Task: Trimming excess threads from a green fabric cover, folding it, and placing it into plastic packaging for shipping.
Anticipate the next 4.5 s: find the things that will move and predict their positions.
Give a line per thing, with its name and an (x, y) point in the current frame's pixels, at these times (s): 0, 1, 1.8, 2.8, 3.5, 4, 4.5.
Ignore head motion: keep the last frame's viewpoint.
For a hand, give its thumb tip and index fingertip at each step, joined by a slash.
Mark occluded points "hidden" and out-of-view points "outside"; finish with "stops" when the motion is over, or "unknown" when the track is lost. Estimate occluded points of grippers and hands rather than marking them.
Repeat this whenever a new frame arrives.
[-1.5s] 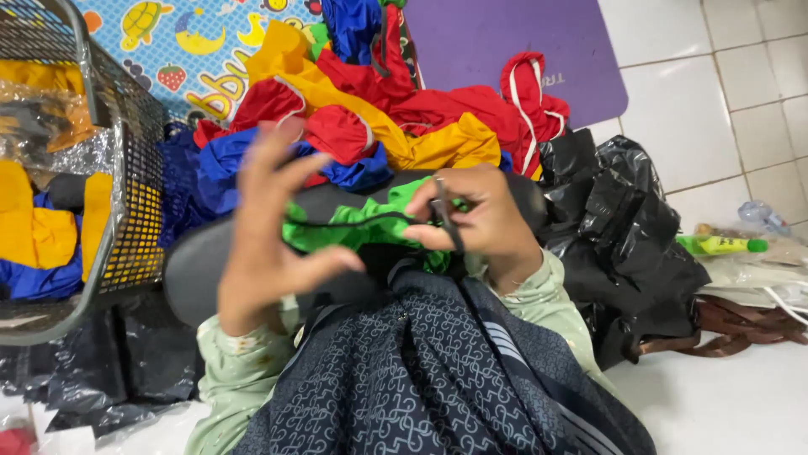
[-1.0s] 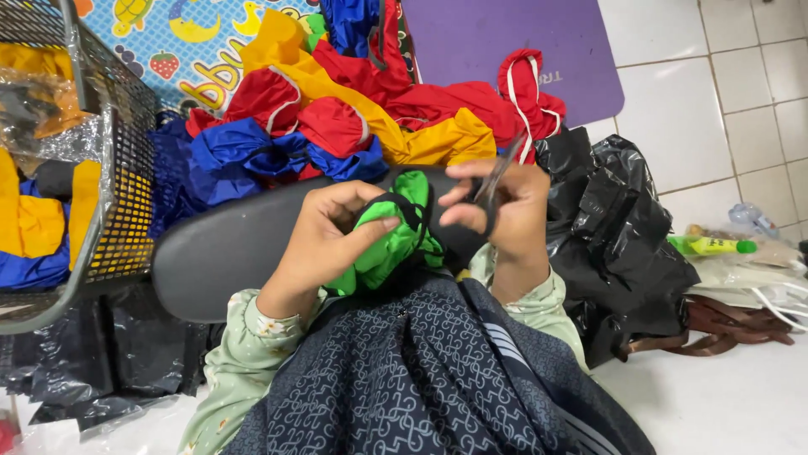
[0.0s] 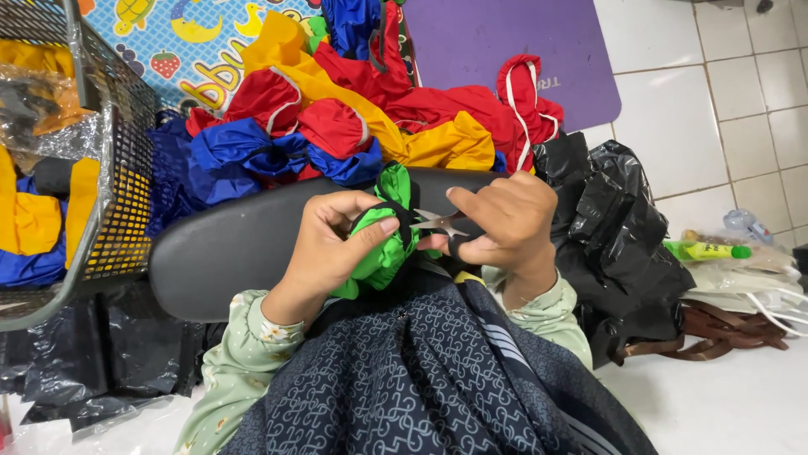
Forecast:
green fabric cover: (381, 238) (383, 241) (386, 240) (387, 242) (470, 269) (490, 284) (459, 280)
small scissors: (442, 224) (434, 227) (444, 229) (542, 196) (496, 305) hidden hidden
left hand: (399, 222)/(397, 215) (396, 212)/(395, 220) (402, 216)/(398, 225) (403, 216)/(397, 221) (511, 345)/(522, 348) (510, 347)/(515, 347) (498, 342)/(511, 344)
right hand: (429, 230)/(454, 197) (433, 234)/(453, 209) (433, 236)/(461, 209) (510, 204)/(546, 184) (489, 291)/(485, 296) (489, 313)/(496, 311) (497, 330)/(457, 278)

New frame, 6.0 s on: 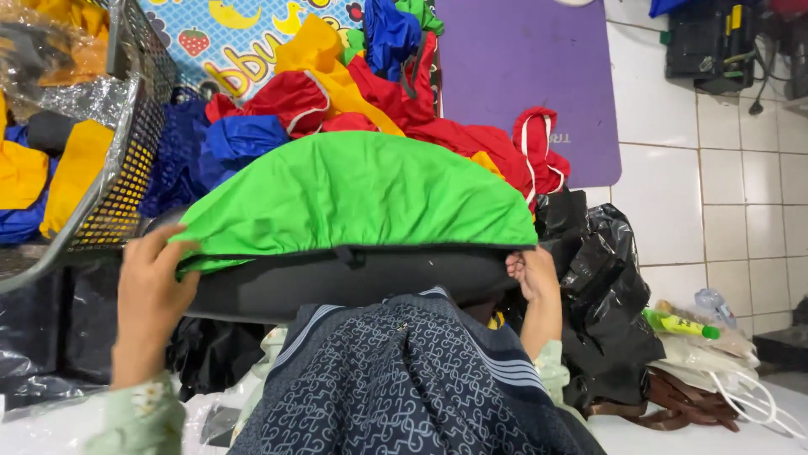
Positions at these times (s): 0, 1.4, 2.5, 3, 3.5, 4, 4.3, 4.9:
green fabric cover: (360, 200) (393, 258) (338, 237) (346, 209) (342, 221) (343, 235) (338, 243) (348, 233)
left hand: (189, 269)/(196, 248) (215, 340)/(220, 348) (111, 283)/(117, 258) (150, 220)/(167, 212) (170, 286)/(170, 270) (168, 307)/(158, 287) (203, 306)/(200, 284) (233, 326)/(203, 317)
right hand: (519, 245)/(515, 254) (586, 258)/(558, 252) (563, 259)/(550, 242) (541, 233)/(532, 230) (534, 243)/(531, 236) (531, 259)/(524, 259) (530, 257)/(521, 263) (480, 328)/(490, 315)

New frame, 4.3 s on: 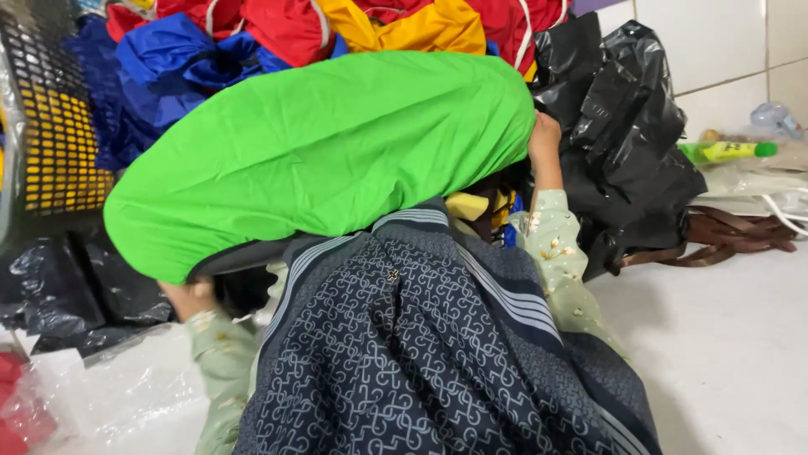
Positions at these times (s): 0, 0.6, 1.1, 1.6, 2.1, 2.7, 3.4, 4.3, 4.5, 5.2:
green fabric cover: (322, 152) (317, 138) (315, 126) (314, 128) (302, 137) stops
yellow sponge: (466, 205) (466, 205) (414, 200) (416, 176) (536, 136) (439, 129) (308, 213) (336, 205) (247, 205) (227, 207)
left hand: (191, 251)/(177, 231) (190, 273)/(152, 271) (343, 190)/(334, 204) (329, 187)/(329, 198) (389, 249)/(344, 226) outside outside (326, 217)/(323, 202) (248, 229)/(229, 217) (240, 209)/(208, 213)
right hand: (536, 112)/(527, 121) (477, 208)/(488, 191) (418, 214)/(419, 192) (412, 189)/(430, 169) (522, 137)/(552, 128) (423, 135)/(449, 118) (313, 221)/(312, 207) (341, 213)/(337, 192) (354, 208)/(348, 188) (361, 211)/(379, 202)

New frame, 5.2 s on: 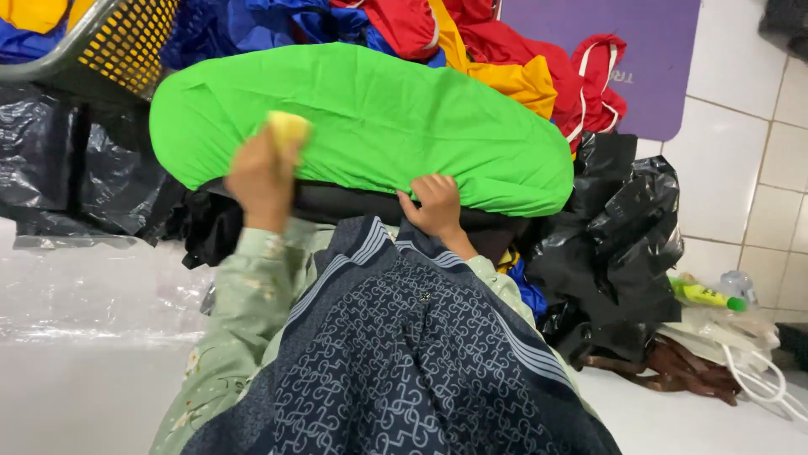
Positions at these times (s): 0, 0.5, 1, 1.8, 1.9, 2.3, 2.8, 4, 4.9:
green fabric cover: (360, 124) (362, 135) (375, 131) (367, 133) (369, 136) (369, 137) (366, 140) (364, 159) (368, 149)
yellow sponge: (287, 133) (387, 186) (245, 113) (523, 157) (405, 184) (586, 165) (562, 160) (535, 111) (410, 163)
left hand: (297, 139)/(270, 128) (395, 200)/(379, 174) (250, 118)/(222, 100) (371, 185)/(376, 184) (366, 196)/(371, 194) (391, 214)/(383, 207) (415, 187)/(425, 158) (391, 223)/(397, 221) (401, 161)/(430, 137)
right hand: (396, 195)/(413, 195) (393, 215)/(411, 213) (406, 198)/(420, 179) (521, 165)/(533, 165) (408, 194)/(418, 179) (573, 172)/(597, 172) (551, 167)/(573, 170) (526, 119)/(545, 121) (386, 179)/(411, 154)

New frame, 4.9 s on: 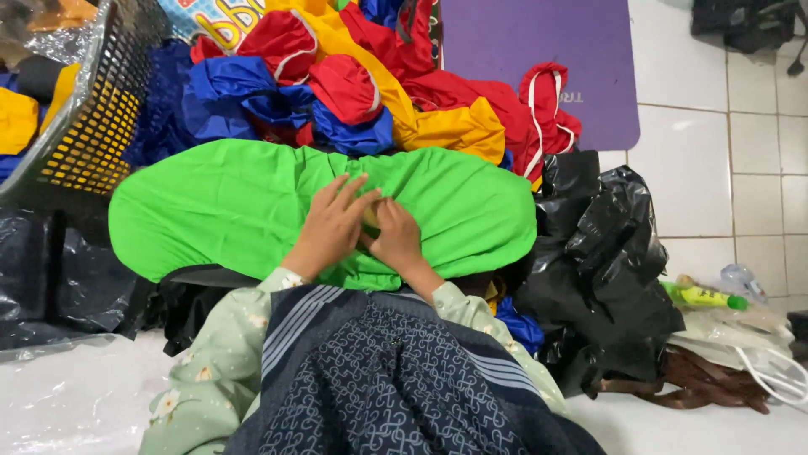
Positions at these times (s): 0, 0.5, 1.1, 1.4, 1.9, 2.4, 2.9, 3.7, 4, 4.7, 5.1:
green fabric cover: (322, 212) (318, 213) (315, 221) (320, 218) (321, 216) (320, 217) (309, 220) (301, 214) (313, 225) (318, 219) (317, 211)
yellow sponge: (372, 215) (170, 129) (251, 154) (257, 163) (110, 158) (95, 189) (320, 206) (191, 182) (294, 210) (430, 188) (455, 190)
left hand: (358, 217)/(379, 191) (151, 135)/(154, 141) (241, 165)/(241, 147) (263, 171)/(240, 146) (130, 167)/(68, 145) (91, 196)/(60, 177) (320, 221)/(321, 194) (191, 194)/(162, 167) (289, 211)/(264, 172) (319, 210)/(317, 206) (293, 223)/(293, 220)
right hand: (352, 233)/(371, 206) (352, 238)/(381, 202) (361, 232)/(375, 223) (360, 231)/(372, 223) (359, 228)/(369, 221) (361, 229)/(371, 225) (363, 229)/(372, 225) (364, 227)/(370, 222) (340, 233)/(364, 188) (426, 188)/(446, 171) (453, 194)/(468, 175)

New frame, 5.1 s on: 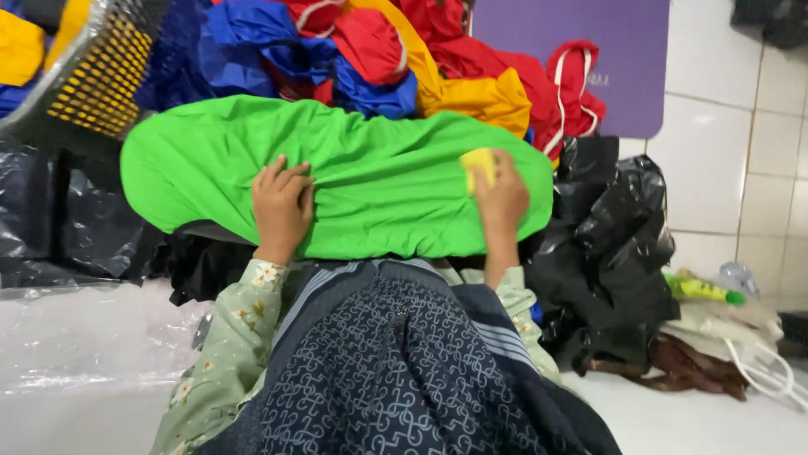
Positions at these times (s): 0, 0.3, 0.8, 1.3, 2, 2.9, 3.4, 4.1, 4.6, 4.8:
green fabric cover: (338, 177) (335, 174) (356, 178) (348, 185) (348, 188) (334, 182) (335, 186) (342, 184) (339, 182) (349, 183)
yellow sponge: (478, 169) (428, 165) (591, 165) (427, 154) (436, 137) (418, 145) (454, 107) (430, 151) (491, 155) (400, 206)
left hand: (313, 186)/(313, 183) (326, 185)/(317, 180) (332, 192)/(336, 191) (350, 224)/(358, 221) (357, 230)/(355, 227) (354, 231)/(353, 228) (355, 232)/(352, 229) (361, 229)/(357, 226) stops
right hand: (476, 173)/(495, 155) (416, 166)/(442, 149) (583, 174)/(608, 163) (421, 157)/(437, 128) (432, 139)/(443, 114) (406, 150)/(435, 124) (447, 111)/(470, 87) (421, 163)/(443, 137) (486, 158)/(513, 142) (396, 212)/(401, 193)

